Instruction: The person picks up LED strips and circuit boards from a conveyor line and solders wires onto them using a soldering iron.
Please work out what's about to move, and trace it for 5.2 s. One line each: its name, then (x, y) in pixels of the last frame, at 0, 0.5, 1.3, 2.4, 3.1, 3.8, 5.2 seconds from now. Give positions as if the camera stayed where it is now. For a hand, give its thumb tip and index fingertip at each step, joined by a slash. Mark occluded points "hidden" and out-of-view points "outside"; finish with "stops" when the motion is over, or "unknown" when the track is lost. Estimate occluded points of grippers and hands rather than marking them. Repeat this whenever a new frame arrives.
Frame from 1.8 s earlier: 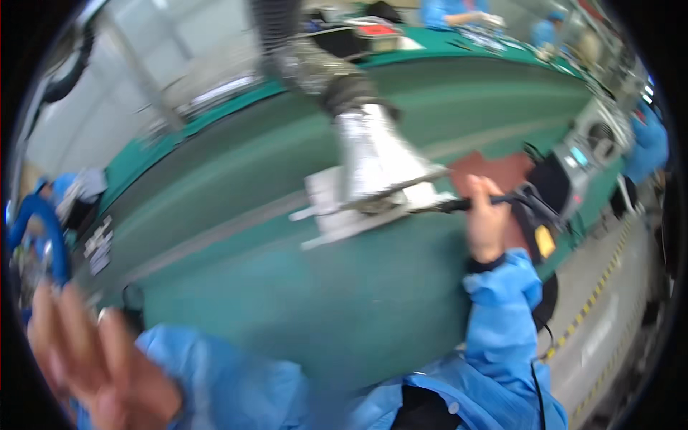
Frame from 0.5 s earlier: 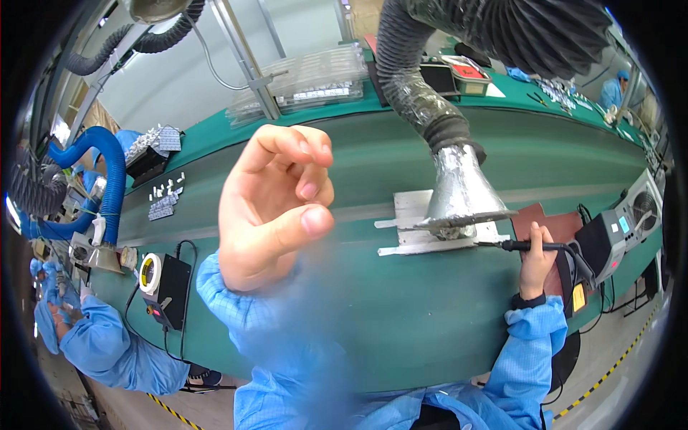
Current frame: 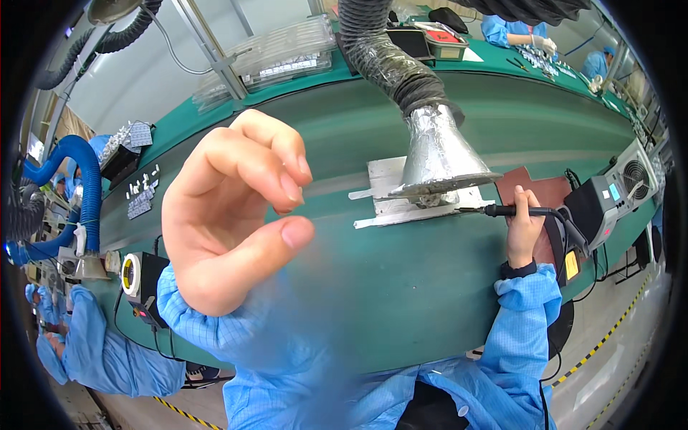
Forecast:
black soldering iron: (503, 211) (499, 208) (485, 210) (457, 220) (461, 223) hidden (470, 217)
left hand: (305, 241)/(265, 193) (298, 243)/(270, 202) (290, 262)/(277, 206) (355, 286)/(336, 237) (451, 282)/(445, 298) (465, 301)/(448, 314) (375, 324)/(350, 311)
right hand: (520, 187)/(516, 210) (515, 186)/(514, 208) (497, 191)/(499, 212) (461, 209)/(468, 229) (478, 207)/(482, 232) (471, 199)/(466, 213) (484, 201)/(478, 219)

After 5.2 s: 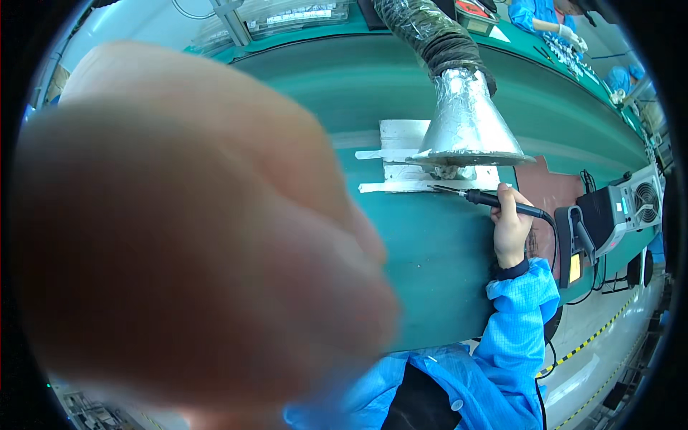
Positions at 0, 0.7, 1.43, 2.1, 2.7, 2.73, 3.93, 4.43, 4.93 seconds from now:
left hand: (429, 376)/(398, 361) (376, 373)/(340, 335) (329, 385)/(296, 318) (260, 373)/(226, 294) (140, 295)/(122, 230) (130, 293)/(112, 230) (143, 412)/(122, 318) (109, 353)/(112, 250) (97, 283)/(121, 182)
right hand: (503, 184)/(493, 202) (502, 185)/(493, 201) (501, 185)/(493, 203) (502, 184)/(493, 199) (508, 190)/(504, 215) (510, 191)/(505, 216) (504, 188)/(498, 207) stops

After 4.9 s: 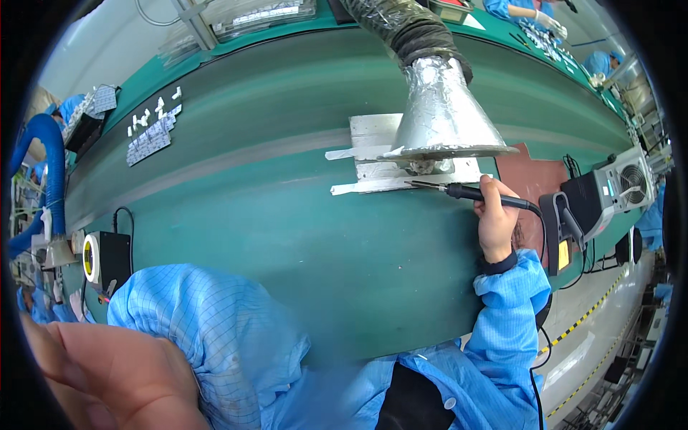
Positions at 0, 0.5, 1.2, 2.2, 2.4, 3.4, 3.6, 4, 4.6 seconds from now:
black soldering iron: (466, 191) (464, 194) (468, 192) (496, 203) (476, 194) (480, 184) (485, 183) (500, 190) (469, 269)
bunch of white LED strips with wires: (151, 141) (151, 141) (151, 141) (188, 108) (144, 142) (406, 288) stops
single white LED strip with wires: hidden hidden hidden hidden hidden (414, 261) (414, 261) (408, 226) (399, 222)
right hand: (483, 178)/(476, 195) (484, 177)/(478, 201) (488, 178)/(483, 200) (499, 186)/(487, 195) (492, 178)/(483, 195) (499, 170)/(492, 191) (501, 169)/(493, 183) (528, 172)/(511, 188) (504, 260)/(488, 264)

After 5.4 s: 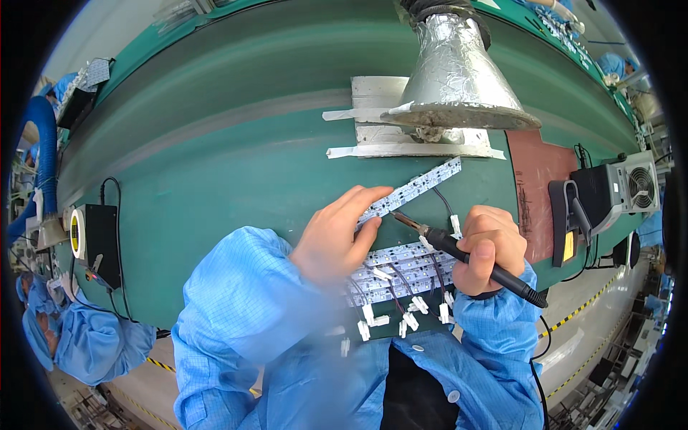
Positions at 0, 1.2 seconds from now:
black soldering iron: (457, 248) (496, 220)
right hand: (482, 240)/(475, 246) (524, 202)/(507, 215)

